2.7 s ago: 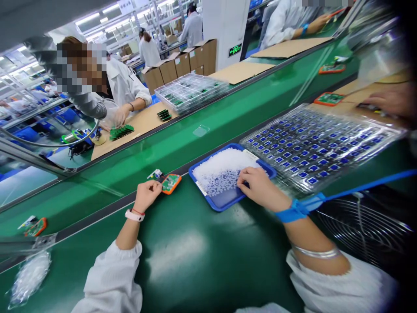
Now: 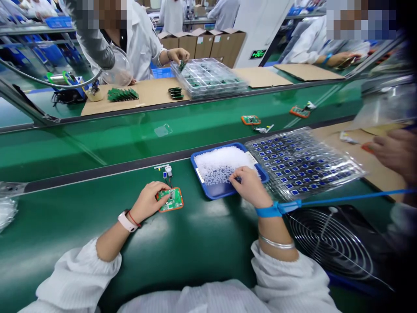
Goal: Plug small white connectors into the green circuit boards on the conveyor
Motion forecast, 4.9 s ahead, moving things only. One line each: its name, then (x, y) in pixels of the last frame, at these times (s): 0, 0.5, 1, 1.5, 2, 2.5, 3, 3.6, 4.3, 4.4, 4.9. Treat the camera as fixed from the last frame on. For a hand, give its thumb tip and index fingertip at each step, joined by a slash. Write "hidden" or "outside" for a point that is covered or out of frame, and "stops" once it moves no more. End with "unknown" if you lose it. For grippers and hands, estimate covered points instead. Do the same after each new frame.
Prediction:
green circuit board in orange case: (171, 200) (170, 199) (167, 203) (168, 201) (171, 199) (171, 199) (171, 199) (170, 200) (171, 200) (168, 191) (130, 131)
left hand: (169, 194)/(171, 191) (169, 194)/(171, 192) (169, 192)/(170, 194) (170, 192)/(171, 196) (170, 193)/(170, 191) (170, 192)/(170, 192) (170, 192)/(170, 192) (170, 193)/(170, 193) (171, 212)/(172, 190) (166, 198)/(163, 178) (137, 138)/(122, 126)
right hand: (230, 177)/(229, 180) (219, 174)/(217, 177) (172, 189)/(173, 193) (175, 191)/(175, 195) (217, 174)/(216, 178) (230, 179)/(230, 181) (231, 179)/(232, 182) (239, 180)/(233, 181) stops

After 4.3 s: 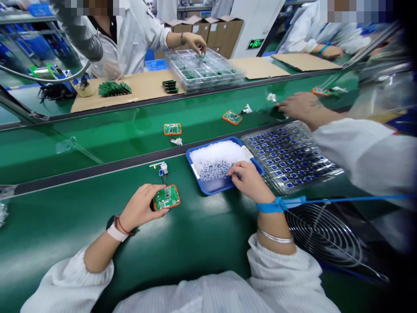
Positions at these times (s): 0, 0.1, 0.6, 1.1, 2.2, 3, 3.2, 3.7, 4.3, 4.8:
green circuit board in orange case: (166, 197) (163, 188) (122, 127) (61, 156) stops
green circuit board in orange case: (173, 130) (173, 130) (173, 130) (150, 131) (169, 163) (161, 192) (164, 200) stops
left hand: (167, 209)/(167, 187) (161, 195)/(157, 175) (129, 134)/(113, 123) (145, 135)/(139, 134) (164, 174)/(178, 172) (165, 203)/(164, 182) (171, 211)/(169, 189) (166, 192)/(168, 196) (167, 196)/(169, 193) (168, 196)/(169, 191)
right hand: (233, 175)/(227, 177) (233, 175)/(227, 176) (233, 174)/(227, 175) (230, 169)/(231, 174) (229, 172)/(228, 175) (230, 172)/(229, 177) (204, 177)/(203, 181) (171, 192)/(171, 196) (210, 174)/(209, 177) (228, 176)/(229, 180)

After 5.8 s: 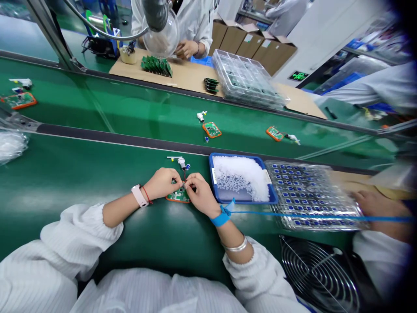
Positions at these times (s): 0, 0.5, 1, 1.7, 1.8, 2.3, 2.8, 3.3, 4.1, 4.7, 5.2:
green circuit board in orange case: (179, 193) (186, 172) (145, 116) (127, 115) stops
green circuit board in orange case: (212, 130) (212, 130) (212, 130) (191, 120) (188, 122) (196, 165) (187, 199) (183, 198) (185, 190) (182, 191) (181, 195)
left hand: (180, 184)/(180, 188) (185, 181)/(186, 157) (153, 119)/(146, 106) (176, 125)/(175, 121) (172, 125)/(172, 120) (172, 158)/(171, 160) (187, 190)/(186, 192) (182, 187)/(182, 192) (185, 204)/(188, 184) (185, 205)/(188, 184) (187, 187)/(187, 189)
right hand: (185, 186)/(185, 190) (246, 186)/(246, 191) (242, 188)/(242, 193) (246, 187)/(244, 191) (248, 186)/(245, 190) (236, 190)/(232, 194) (189, 190)/(188, 194) (187, 189)/(187, 194) (241, 193)/(241, 197) (241, 191)/(241, 196) (189, 186)/(188, 189)

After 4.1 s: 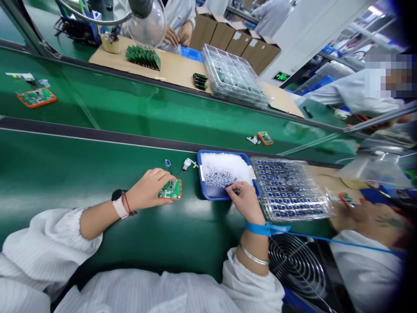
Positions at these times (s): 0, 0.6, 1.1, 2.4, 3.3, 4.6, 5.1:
green circuit board in orange case: (171, 189) (167, 190) (164, 194) (174, 190) (149, 115) (115, 111) (115, 111)
left hand: (173, 202)/(176, 181) (172, 202)/(176, 181) (174, 184)/(175, 187) (170, 204)/(178, 182) (146, 124)/(137, 108) (145, 123)/(140, 112) (146, 121)/(144, 115)
right hand: (228, 188)/(227, 192) (228, 186)/(228, 191) (177, 183)/(175, 186) (205, 177)/(202, 180) (242, 180)/(244, 181) (230, 185)/(229, 188) (235, 189)/(230, 188)

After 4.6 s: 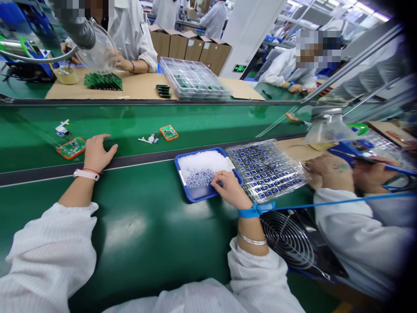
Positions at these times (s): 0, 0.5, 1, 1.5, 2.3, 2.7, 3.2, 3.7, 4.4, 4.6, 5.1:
green circuit board in orange case: (169, 132) (169, 132) (169, 132) (169, 132) (128, 132) (175, 165) (155, 192) (147, 213) (147, 215) (149, 212) (151, 209)
left hand: (117, 145)/(110, 136) (117, 143)/(114, 138) (124, 146)/(124, 141) (128, 146)/(127, 143) (130, 141)/(123, 128) (157, 178)/(166, 158) (154, 201)/(150, 185) (154, 197)/(156, 197) stops
right hand: (213, 182)/(212, 185) (217, 185)/(213, 185) (216, 185)/(212, 185) (216, 184)/(211, 183) (215, 180)/(214, 184) (215, 180)/(215, 185) (200, 182)/(198, 185) (159, 194)/(159, 198) (173, 190)/(172, 195) (213, 177)/(213, 181) (212, 182)/(212, 186)

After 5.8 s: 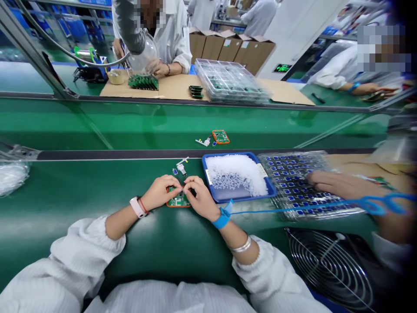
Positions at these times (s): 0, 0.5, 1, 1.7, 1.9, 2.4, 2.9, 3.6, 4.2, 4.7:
green circuit board in orange case: (179, 198) (180, 196) (192, 192) (159, 128) (162, 129) stops
green circuit board in orange case: (221, 136) (221, 136) (221, 136) (221, 136) (213, 130) (201, 135) (242, 154) (206, 190) (187, 195) (177, 195)
left hand: (182, 189)/(182, 192) (179, 188)/(179, 193) (182, 203)/(185, 181) (154, 134)/(149, 126) (185, 138)/(176, 140) (168, 136)/(163, 138) (174, 151)/(168, 153) (183, 201)/(186, 183) (182, 207)/(184, 186) (186, 187)/(187, 190)
right hand: (184, 189)/(184, 194) (185, 190)/(185, 195) (235, 173)/(233, 175) (244, 172)/(243, 175) (245, 172)/(243, 176) (248, 179)/(246, 180) (241, 184)/(241, 189) (240, 184)/(239, 189) (240, 186)/(240, 191) (189, 189)/(188, 193)

